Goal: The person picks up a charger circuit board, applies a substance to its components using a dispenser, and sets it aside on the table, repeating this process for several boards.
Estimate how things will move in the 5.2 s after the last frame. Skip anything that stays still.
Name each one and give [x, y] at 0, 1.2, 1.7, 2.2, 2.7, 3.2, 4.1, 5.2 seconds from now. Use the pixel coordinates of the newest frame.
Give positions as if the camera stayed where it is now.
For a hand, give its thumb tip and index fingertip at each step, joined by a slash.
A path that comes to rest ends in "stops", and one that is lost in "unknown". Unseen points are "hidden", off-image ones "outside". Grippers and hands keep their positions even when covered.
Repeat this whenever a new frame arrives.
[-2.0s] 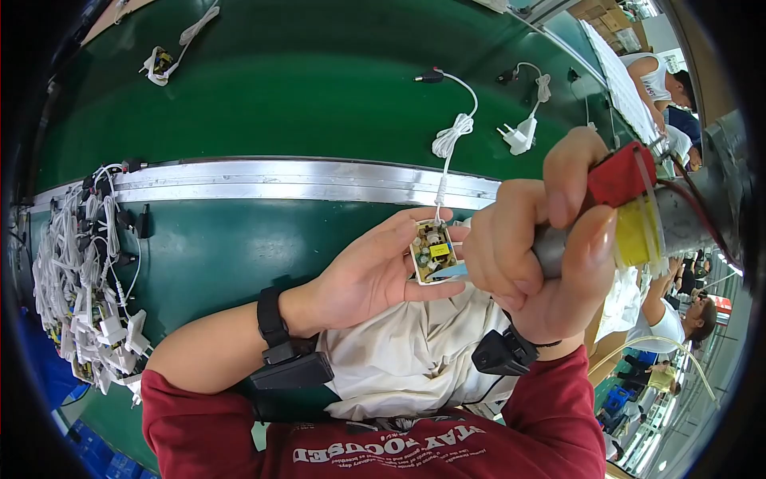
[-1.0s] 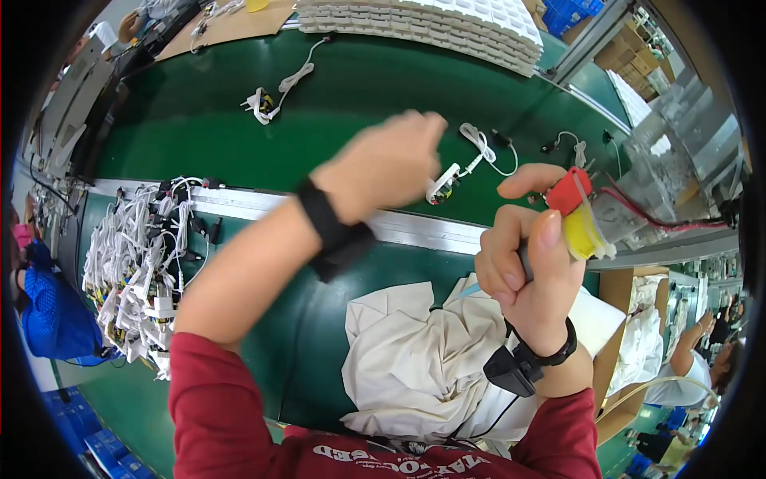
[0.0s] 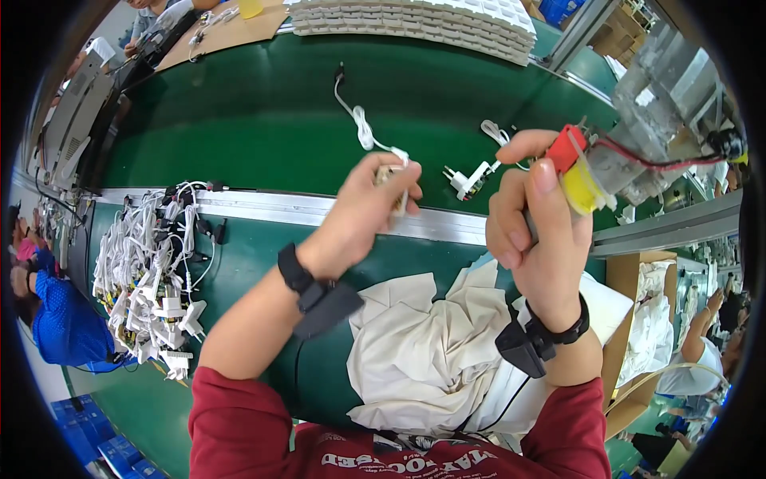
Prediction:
glue dispenser with blue nozzle: [582, 186] [572, 184] [571, 204] [567, 211] [556, 212] [577, 207] [559, 193] [567, 195]
white charger with open circuit board: [390, 182] [453, 285] [450, 278] [447, 270] [449, 272] [448, 163] [493, 174] [493, 174]
white charger with open circuit board: hidden hidden hidden hidden hidden hidden [111, 297] [76, 169]
left hand: [407, 169]/[400, 172] [459, 295]/[473, 259] unknown
right hand: [543, 153]/[505, 154] [542, 144]/[522, 162] [545, 163]/[523, 185] [541, 170]/[509, 181] [531, 181]/[494, 176] [552, 170]/[498, 160] [522, 161]/[484, 168] [536, 164]/[507, 170]

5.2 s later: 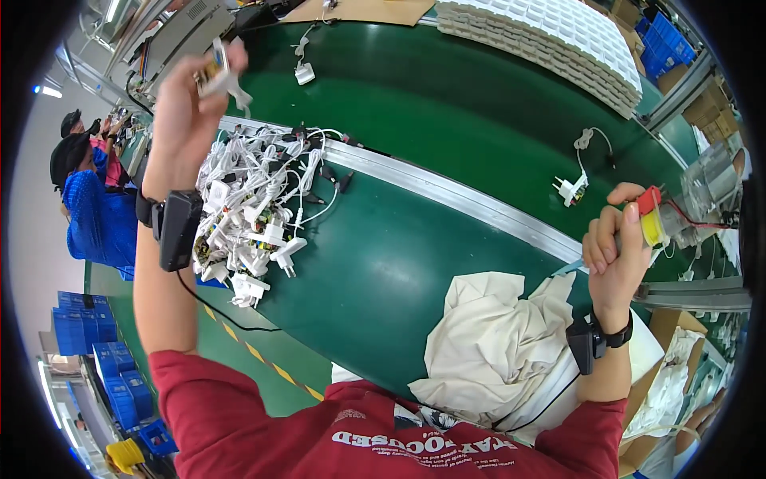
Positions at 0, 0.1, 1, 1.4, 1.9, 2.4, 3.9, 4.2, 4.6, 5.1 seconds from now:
glue dispenser with blue nozzle: [651, 226] [648, 226] [636, 223] [657, 225] [644, 213] [632, 205] [609, 201] [616, 199] [631, 207] [626, 219]
white charger with open circuit board: [215, 72] [221, 126] [309, 92] [513, 92] [533, 272] [532, 273] [531, 249] [534, 250] [544, 202] [579, 195]
white charger with open circuit board: [304, 73] [304, 73] [304, 73] [304, 73] [304, 73] [304, 73] [304, 73] [304, 73] [304, 73] [369, 47]
left hand: [199, 48]/[220, 39] [211, 99]/[231, 97] [290, 64]/[329, 55] [521, 80]/[524, 61] [536, 286]/[553, 263] [534, 287]/[553, 265] [529, 246]/[546, 232] [531, 246]/[548, 233] [549, 209]/[553, 190] [397, 69]/[368, 59]
right hand: [637, 199]/[617, 197] [630, 199]/[610, 199] [617, 195]/[599, 195] [648, 200]/[620, 191] [629, 184]/[612, 192] [621, 188]/[608, 195] [611, 201]/[586, 192] [614, 194]/[587, 183] [625, 190]/[594, 179] [610, 198]/[587, 190]

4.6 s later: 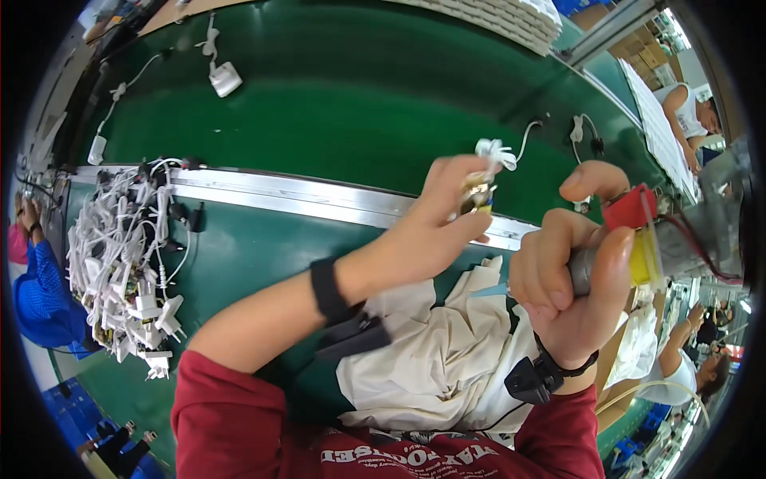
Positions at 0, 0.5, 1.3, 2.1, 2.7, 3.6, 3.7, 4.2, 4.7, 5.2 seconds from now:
glue dispenser with blue nozzle: [640, 254] [629, 277] [654, 237] [641, 250] [623, 238] [613, 226] [622, 233] [629, 211] [611, 200] [589, 181]
white charger with open circuit board: [475, 195] [529, 182] [529, 182] [529, 182] [529, 182] [529, 182] [529, 182] [529, 182] hidden hidden
white charger with open circuit board: [224, 79] [205, 31] [457, 299] [450, 281] [447, 269] [457, 265] [457, 256] [468, 186] [473, 131] [473, 131]
left hand: [484, 208]/[488, 173] [257, 43]/[220, 41] [464, 297]/[479, 264] [458, 289]/[473, 255] [449, 266]/[469, 238] [452, 255]/[472, 233] [456, 243]/[475, 217] [471, 152]/[471, 120] [96, 276]/[82, 257] [90, 325]/[92, 311]
right hand: [637, 227]/[567, 182] [611, 249]/[557, 210] [643, 185]/[585, 178] [644, 206]/[582, 204] [615, 217]/[557, 205] [606, 225]/[540, 177] [612, 223]/[544, 169] [616, 170]/[556, 149] [582, 152]/[534, 147] [558, 141]/[516, 138]

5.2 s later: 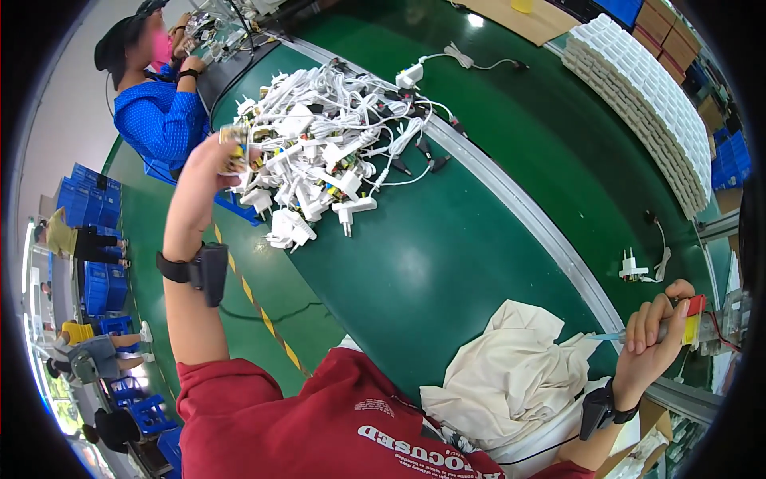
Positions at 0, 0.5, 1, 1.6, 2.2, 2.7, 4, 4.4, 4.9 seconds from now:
glue dispenser with blue nozzle: [691, 328] [676, 332] [685, 311] [677, 300] [669, 296] [665, 291] [665, 294] [661, 285] [664, 271]
white charger with open circuit board: [236, 146] [612, 61] [581, 325] [576, 316] [579, 302] [581, 290] [607, 230] stops
white charger with open circuit board: [409, 75] [409, 75] [409, 75] [409, 75] [409, 75] [409, 75] [436, 94] [533, 135] [550, 296]
left hand: [235, 149]/[243, 142] [619, 16]/[641, 20] [571, 332]/[586, 320] [562, 331]/[583, 313] unknown
right hand: [690, 300]/[673, 288] [676, 304]/[661, 294] [685, 280]/[667, 277] [681, 271]/[661, 275] [669, 276]/[648, 279] [662, 280]/[643, 270] [658, 270]/[641, 257] [652, 259]/[638, 250] [661, 241]/[639, 240]

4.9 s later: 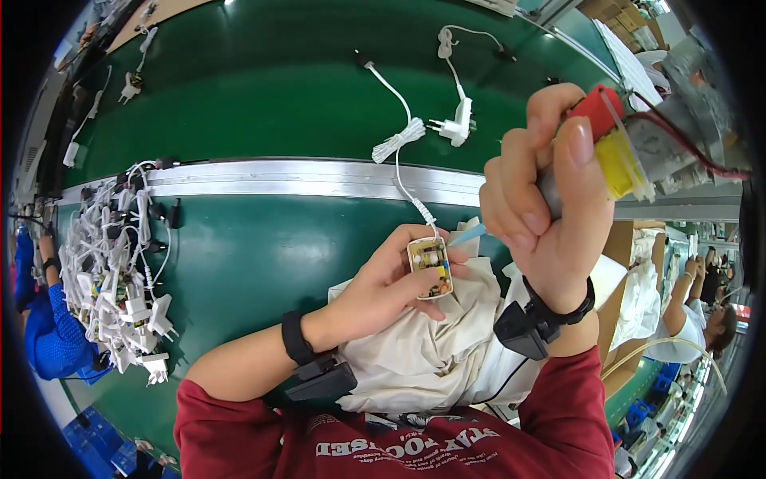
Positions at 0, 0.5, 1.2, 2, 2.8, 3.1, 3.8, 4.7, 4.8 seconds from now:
glue dispenser with blue nozzle: [614, 165] [600, 166] [581, 167] [573, 182] [596, 183] [578, 183] [597, 143] [541, 135] [541, 132]
white charger with open circuit board: [430, 267] [432, 268] [412, 241] [422, 246] [411, 110] stops
white charger with open circuit board: [130, 86] [130, 86] [130, 86] [130, 86] [130, 86] [175, 108] [383, 218] [405, 254] [404, 252]
left hand: [436, 267]/[445, 234] [442, 285]/[455, 235] [415, 246]/[431, 211] [415, 239]/[444, 211] [401, 92]/[377, 59] [191, 60]/[179, 44] [375, 194]/[393, 187] [417, 271]/[429, 228] [416, 269]/[427, 227]
right hand: [581, 108]/[526, 123] [582, 111]/[526, 136] [583, 150]/[510, 151] [585, 197]/[500, 157] [552, 156]/[489, 141] [529, 140]/[473, 142] [534, 88]/[491, 103] [505, 90]/[471, 115] [505, 91]/[471, 115]

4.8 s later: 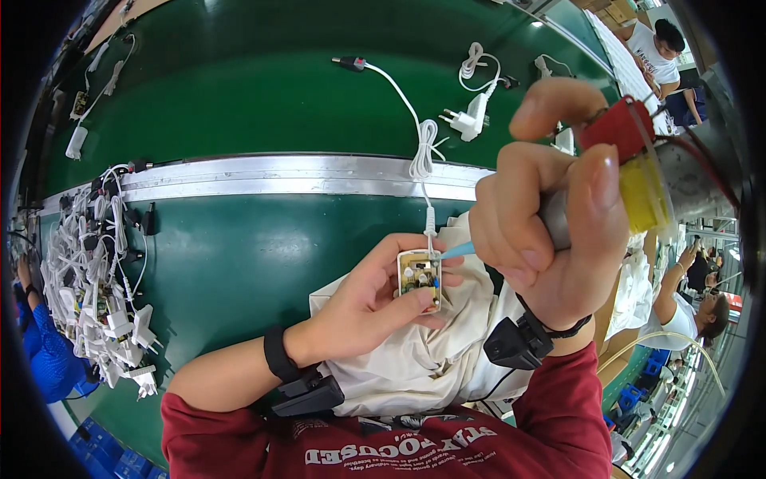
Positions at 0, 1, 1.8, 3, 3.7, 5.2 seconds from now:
glue dispenser with blue nozzle: [639, 194] [617, 202] [550, 152] [587, 148] [576, 114] [491, 129]
white charger with open circuit board: [419, 280] [419, 246] hidden [441, 97] stops
white charger with open circuit board: [77, 143] [77, 143] [77, 143] [109, 129] [330, 193] [375, 224]
left hand: [428, 291]/[441, 242] [393, 230]/[431, 209] [424, 124]/[446, 104] [127, 127]/[124, 109] [367, 186]/[363, 183] [383, 222]/[397, 194]
right hand: [615, 131]/[540, 137] [553, 166]/[493, 148] [512, 99]/[460, 81] [543, 114]/[492, 119] [512, 59]/[465, 77] [463, 113]/[424, 121]

